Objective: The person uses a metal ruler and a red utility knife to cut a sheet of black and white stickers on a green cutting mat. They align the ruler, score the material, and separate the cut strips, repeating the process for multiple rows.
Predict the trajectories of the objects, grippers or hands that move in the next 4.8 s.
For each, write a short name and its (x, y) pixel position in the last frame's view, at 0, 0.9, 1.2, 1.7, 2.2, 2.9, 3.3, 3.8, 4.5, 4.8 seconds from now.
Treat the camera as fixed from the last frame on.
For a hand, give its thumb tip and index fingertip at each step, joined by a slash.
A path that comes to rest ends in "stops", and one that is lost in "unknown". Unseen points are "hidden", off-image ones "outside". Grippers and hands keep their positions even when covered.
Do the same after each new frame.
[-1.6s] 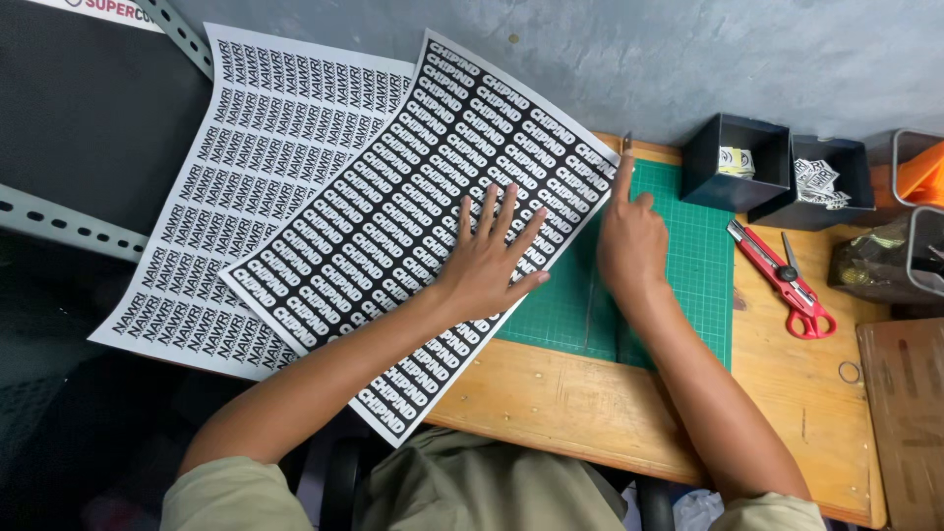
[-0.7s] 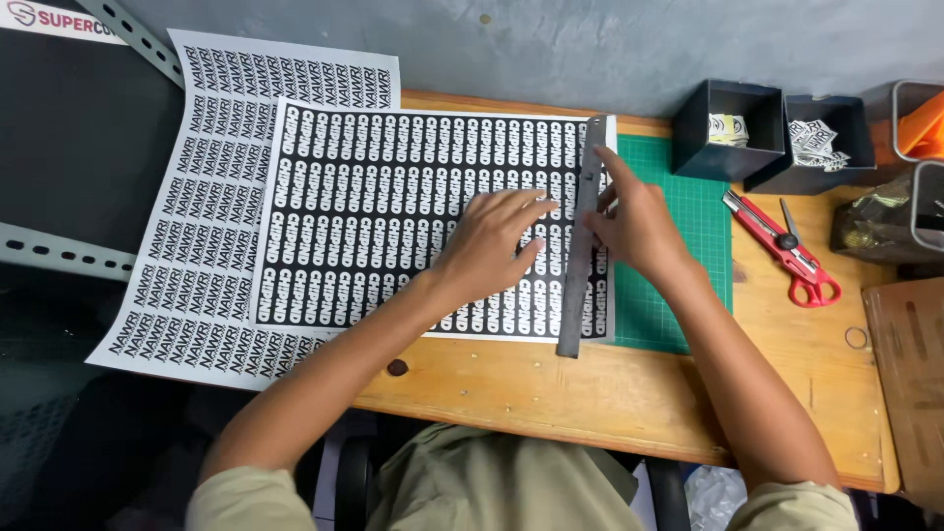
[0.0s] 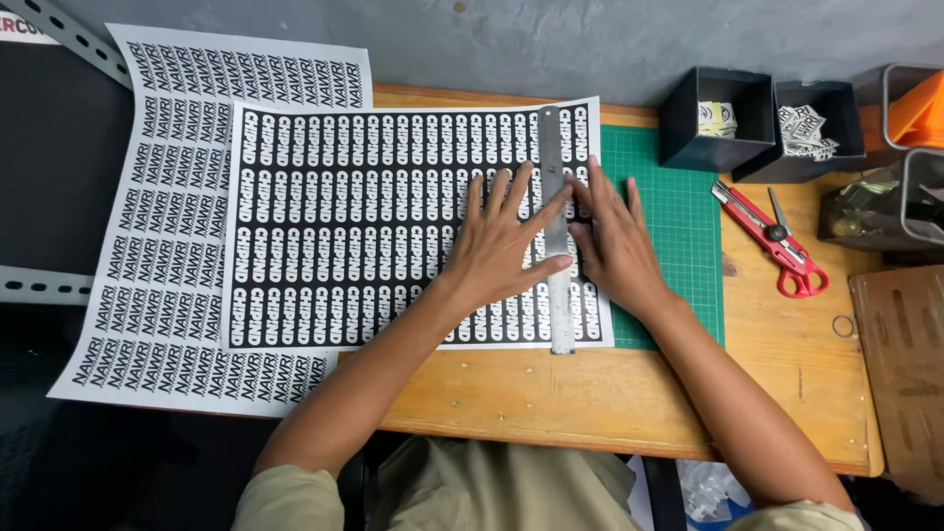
black CHIPIND sticker sheet: (416, 226) (419, 228) (428, 246) (431, 249) (439, 238) (438, 227) stops
metal ruler: (556, 229) (546, 233) (556, 259) (572, 258) (579, 244) (581, 241) stops
left hand: (573, 260)/(567, 189) (553, 263)/(539, 178) (554, 304)/(549, 220) (572, 306)/(568, 219) (583, 291)/(579, 203) (579, 196)/(562, 129) (577, 198)/(564, 131) (578, 197)/(563, 134) (577, 196)/(564, 133) (601, 228)/(599, 170)
right hand: (571, 229)/(591, 160) (565, 244)/(576, 187) (577, 235)/(584, 220) (578, 236)/(590, 189) (586, 227)/(597, 180) (587, 221)/(601, 174) stops

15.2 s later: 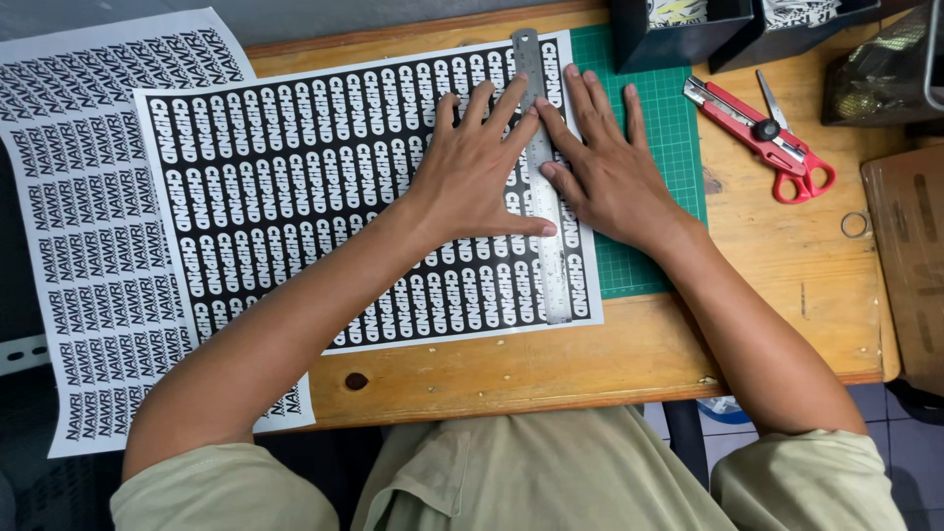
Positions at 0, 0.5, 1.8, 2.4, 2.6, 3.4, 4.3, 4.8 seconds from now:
right hand: (542, 164)/(536, 97) (543, 164)/(537, 97) (540, 165)/(536, 96) (567, 172)/(544, 102) (567, 182)/(543, 103) stops

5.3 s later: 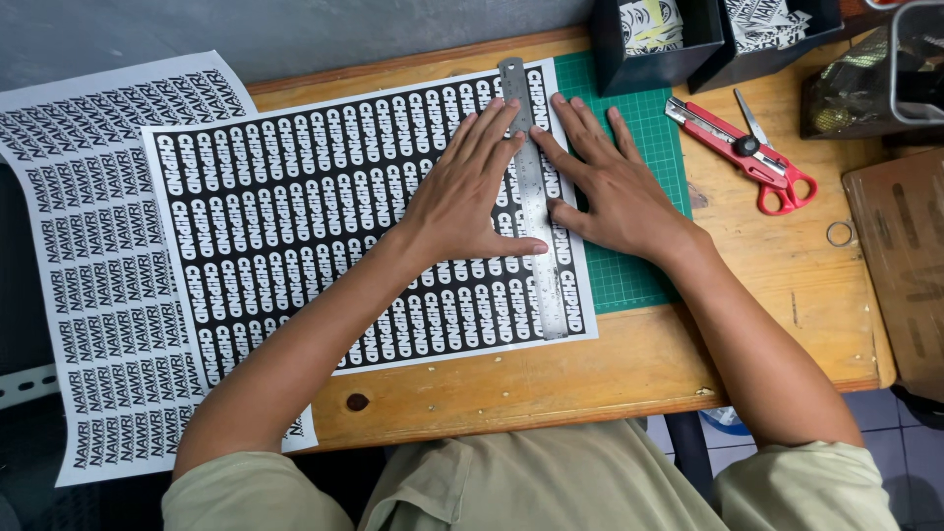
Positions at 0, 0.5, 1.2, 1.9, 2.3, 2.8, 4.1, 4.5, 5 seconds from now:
red utility knife: (729, 142) (729, 142) (729, 142) (729, 142) (729, 142) (729, 142) (656, 153) (588, 129) (583, 118)
left hand: (551, 252)/(526, 134) (551, 253)/(525, 137) (550, 255)/(524, 134) (546, 251)/(529, 136) (554, 266)/(531, 139) (556, 260)/(527, 115) (546, 259)/(527, 114) (552, 259)/(526, 121) (553, 259)/(526, 123)
right hand: (559, 205)/(530, 126) (557, 207)/(531, 129) (555, 205)/(531, 126) (543, 234)/(531, 127) (538, 241)/(530, 130) (536, 240)/(531, 133) (651, 143)/(672, 161) (593, 151)/(580, 91) (585, 129)/(580, 85)

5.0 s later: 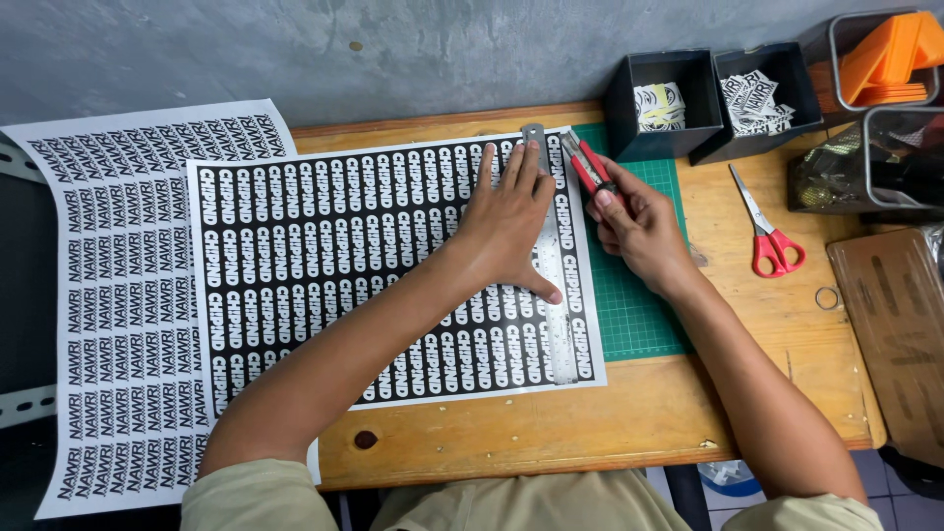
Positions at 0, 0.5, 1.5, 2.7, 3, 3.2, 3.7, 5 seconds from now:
red utility knife: (597, 184) (593, 182) (560, 155) (553, 166) (558, 168) (554, 172) (555, 189) (562, 233)
right hand: (597, 193)/(593, 155) (590, 197)/(593, 156) (555, 172)/(565, 125) (554, 184)/(553, 138) (556, 176)/(553, 135) (555, 184)/(552, 142) (556, 203)/(554, 158) (567, 248)/(560, 206)

